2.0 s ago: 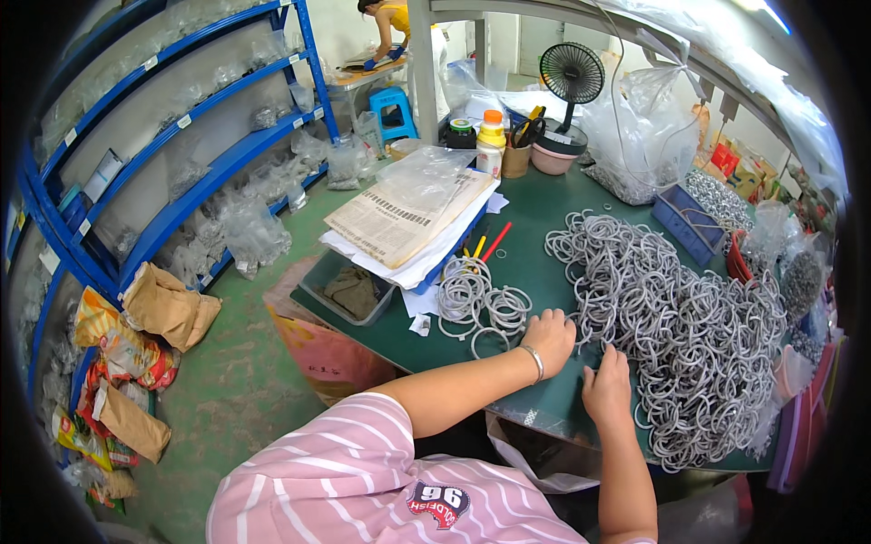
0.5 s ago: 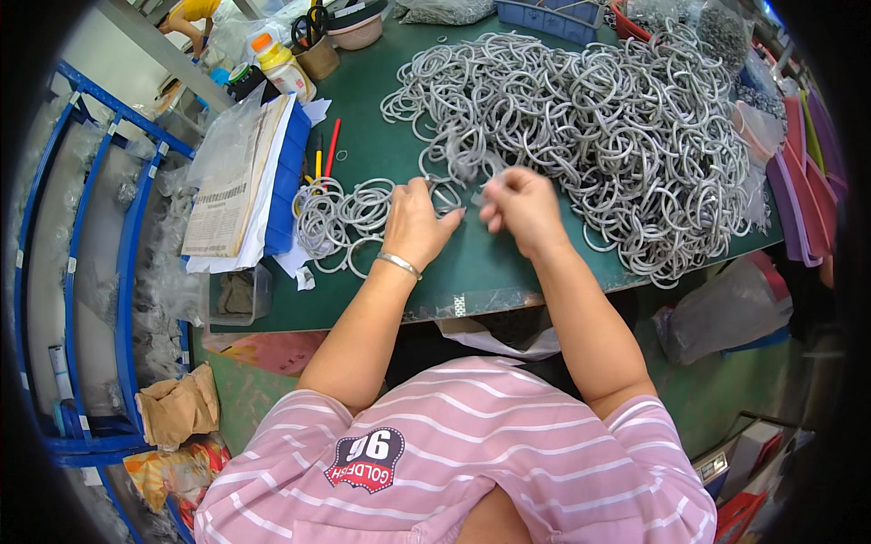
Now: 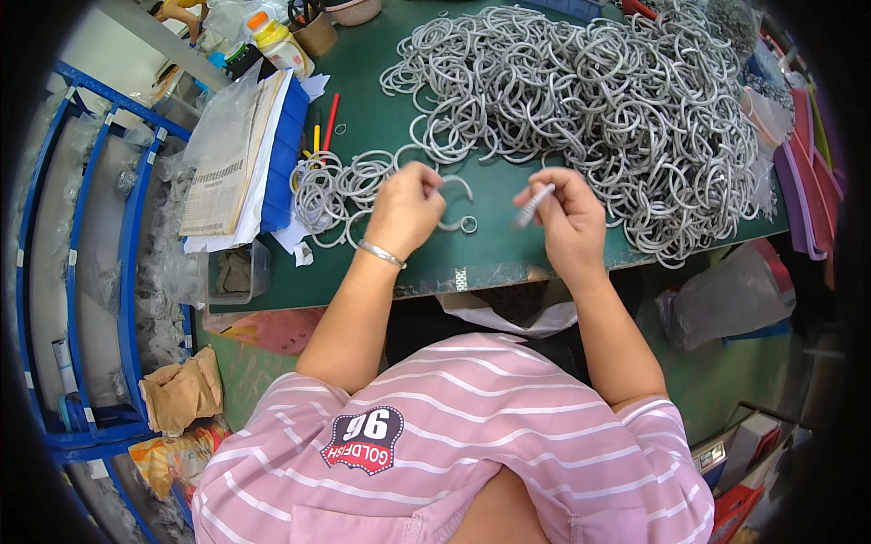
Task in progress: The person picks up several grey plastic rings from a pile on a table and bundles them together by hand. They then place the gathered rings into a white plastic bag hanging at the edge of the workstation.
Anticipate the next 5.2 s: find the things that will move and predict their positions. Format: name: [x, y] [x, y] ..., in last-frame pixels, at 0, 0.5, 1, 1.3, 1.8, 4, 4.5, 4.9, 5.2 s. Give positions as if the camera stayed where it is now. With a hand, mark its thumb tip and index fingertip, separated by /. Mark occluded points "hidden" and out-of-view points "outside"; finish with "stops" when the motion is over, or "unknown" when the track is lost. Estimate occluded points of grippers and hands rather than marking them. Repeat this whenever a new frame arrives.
bunch of grey plastic rings: [535, 204] [527, 283] hidden hidden hidden hidden hidden hidden hidden
bunch of grey plastic rings: hidden hidden hidden hidden hidden [435, 191] [442, 162] [416, 121] [430, 164]
left hand: [434, 193]/[432, 181] [471, 225]/[470, 207] [357, 136]/[350, 128] [460, 146]/[422, 118] [444, 73]/[440, 79] [430, 170]/[433, 163] [428, 136]/[440, 119] [412, 105]/[417, 91] [427, 128]/[417, 124]
right hand: [537, 189]/[529, 181] [536, 272]/[528, 265] [540, 258]/[540, 253] [533, 230]/[536, 227] [532, 232]/[533, 228] [457, 143]/[468, 132] [459, 129]/[469, 135] [473, 140]/[470, 136] [470, 104]/[464, 100]

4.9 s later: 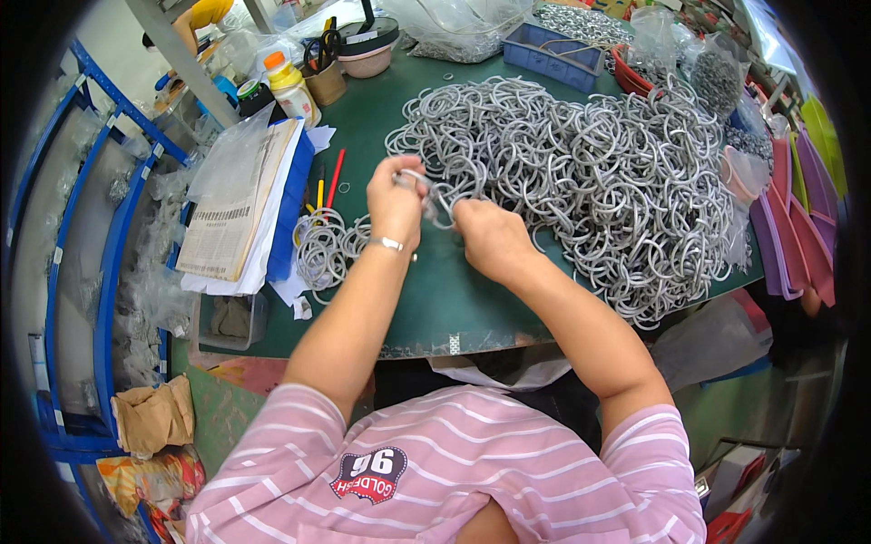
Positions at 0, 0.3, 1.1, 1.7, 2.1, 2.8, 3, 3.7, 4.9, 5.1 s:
bunch of grey plastic rings: [419, 188] [429, 230] [488, 253] [473, 233] [455, 227] [482, 223] [460, 217] [471, 220] [471, 230] [471, 232]
bunch of grey plastic rings: hidden hidden hidden [492, 173] [508, 138] [523, 138] [494, 149] [472, 73] [506, 109] [512, 106]
left hand: [417, 172]/[423, 159] [429, 196]/[419, 189] [490, 230]/[464, 206] [467, 209]/[463, 204] [455, 196]/[455, 203] [482, 218]/[477, 213] [458, 202]/[452, 195] [467, 220]/[466, 215] [471, 213]/[451, 191] [472, 215]/[459, 191]
right hand: [472, 211]/[469, 207] [472, 178]/[467, 174] [481, 145]/[477, 133] [482, 170]/[493, 167] [494, 132]/[503, 135] [502, 117]/[497, 125] [481, 129]/[475, 124] [469, 75]/[462, 69] [505, 89]/[514, 102] [499, 93]/[512, 91]

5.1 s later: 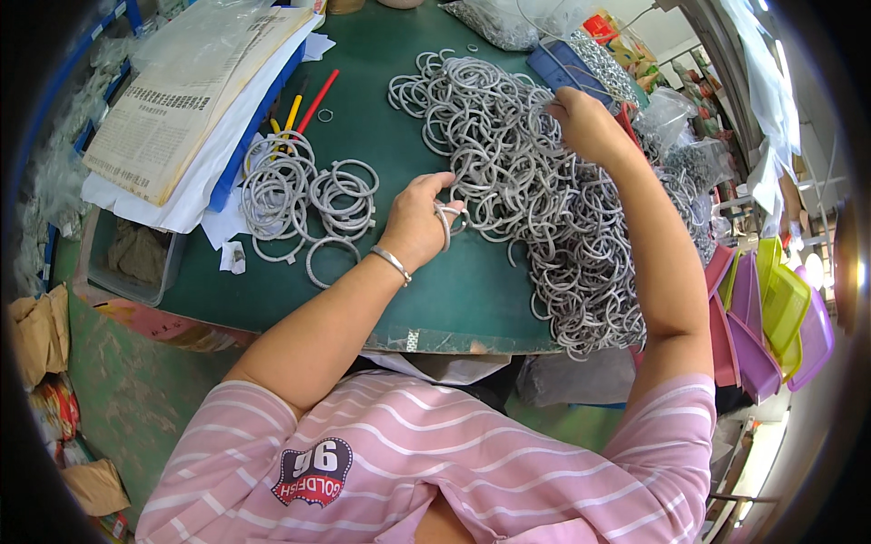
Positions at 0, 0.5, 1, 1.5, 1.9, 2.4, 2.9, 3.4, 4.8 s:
bunch of grey plastic rings: [449, 222] [464, 219] [446, 194] [477, 305] hidden hidden hidden hidden hidden
bunch of grey plastic rings: [547, 120] [518, 113] [503, 187] [488, 359] hidden hidden hidden hidden hidden
left hand: [458, 205]/[452, 174] [456, 213]/[458, 181] [447, 187]/[441, 179] [483, 292]/[495, 287] [448, 371]/[467, 360] [459, 387]/[462, 368] outside outside outside
right hand: [544, 103]/[553, 106] [533, 106]/[529, 103] [521, 176]/[512, 156] [496, 347]/[484, 344] [481, 371]/[481, 352] [489, 358]/[485, 347] [485, 314]/[489, 298] [489, 317]/[490, 306] [496, 313]/[496, 301]

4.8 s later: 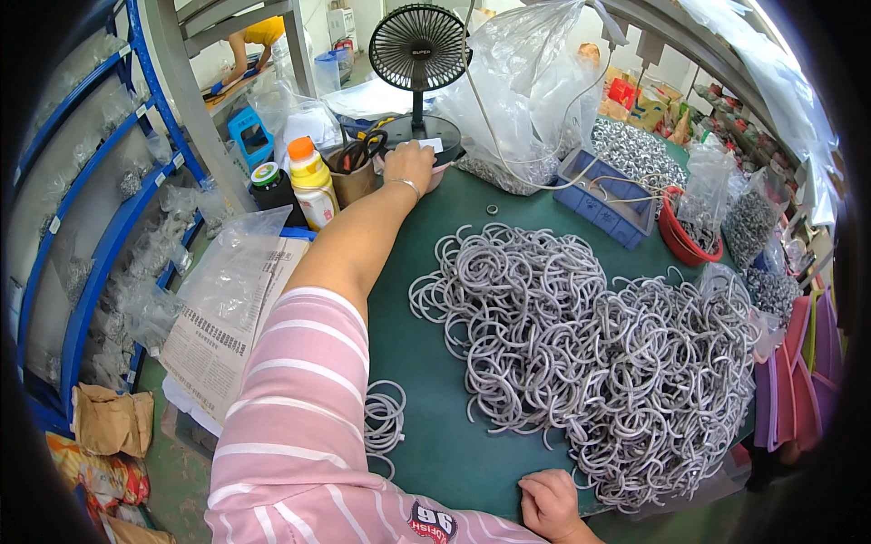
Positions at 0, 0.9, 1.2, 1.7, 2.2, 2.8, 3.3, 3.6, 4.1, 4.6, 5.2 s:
bunch of grey plastic rings: hidden hidden hidden hidden hidden hidden hidden hidden hidden [463, 338] [458, 376]
yellow and black pliers: hidden hidden hidden [337, 97] [330, 142] [351, 157] stops
left hand: [434, 161]/[425, 159] [355, 124]/[341, 132] [354, 135]/[345, 144] [307, 67]/[300, 69] [312, 102]/[309, 104] [328, 87]/[324, 83] [472, 382]/[491, 351] [459, 361]/[471, 348] [517, 245]/[509, 242] [467, 354]/[464, 325] [471, 386]/[471, 382]

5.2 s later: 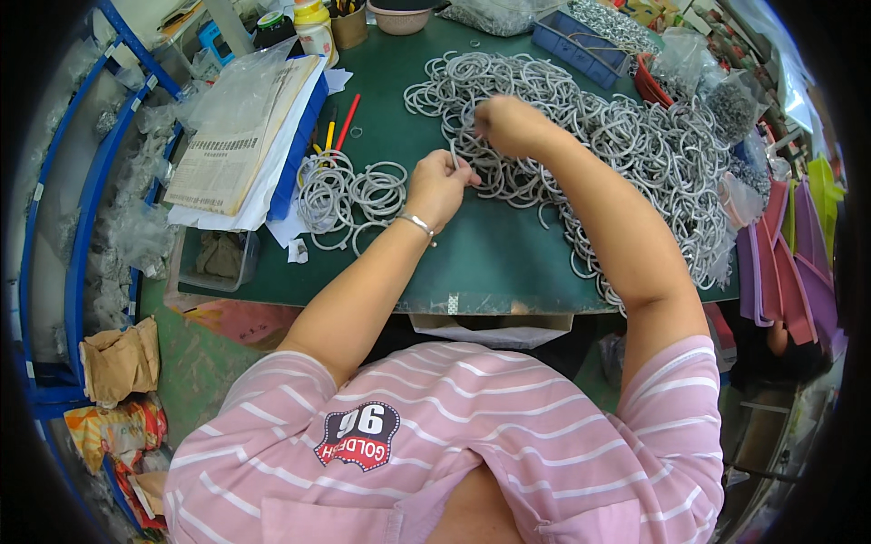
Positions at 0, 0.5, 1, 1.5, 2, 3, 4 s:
bunch of grey plastic rings: [455, 160] [455, 155] [473, 160] [463, 153] [457, 182] [479, 193] [488, 128]
bunch of grey plastic rings: hidden [509, 100] [535, 49] [481, 190] [548, 224] [502, 237] [537, 212]
left hand: [467, 168]/[467, 168] [456, 159]/[460, 157] [473, 169]/[470, 170] [467, 158]/[459, 151] [473, 155]/[470, 147] [482, 194]/[475, 183] [494, 124]/[497, 122]
right hand: [485, 126]/[493, 124] [504, 92]/[504, 89] [548, 47]/[543, 51] [491, 181]/[503, 182] [528, 196]/[526, 192] [516, 222]/[517, 220] [536, 210]/[541, 202]

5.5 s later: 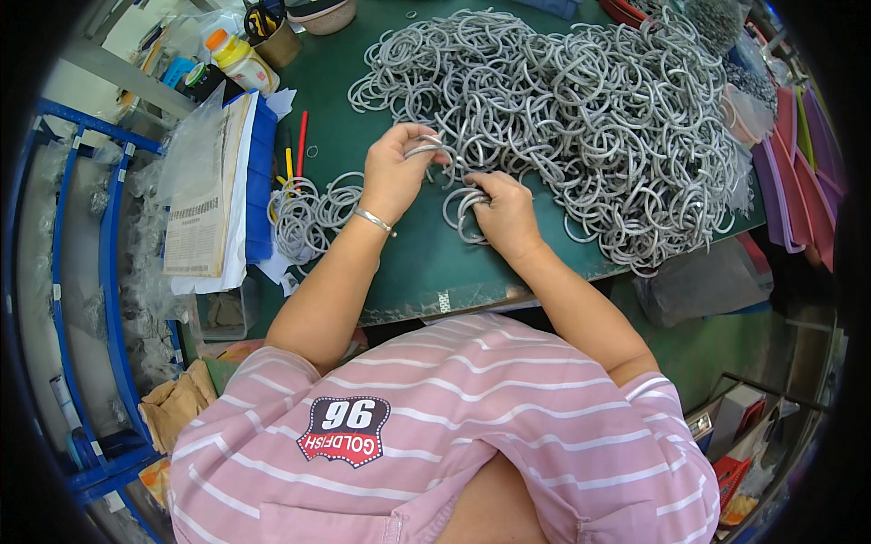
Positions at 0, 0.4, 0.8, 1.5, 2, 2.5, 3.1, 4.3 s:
bunch of grey plastic rings: [427, 148] [447, 186] [400, 165] [441, 171] [436, 146] [444, 158] [447, 108] [434, 164]
bunch of grey plastic rings: [467, 214] [490, 196] [458, 148] [476, 216] [469, 201] [483, 167] [505, 258] [500, 176]
left hand: [429, 151]/[435, 140] [448, 175]/[449, 178] [398, 161]/[402, 165] [441, 175]/[433, 169] [442, 144]/[441, 140] [451, 161]/[457, 155] [446, 101]/[442, 117] [435, 155]/[419, 151]
right hand: [479, 197]/[471, 177] [490, 181]/[495, 171] [453, 137]/[463, 127] [495, 215]/[476, 198] [466, 192]/[467, 179] [487, 159]/[475, 167] [514, 238]/[505, 223] [520, 169]/[519, 165]

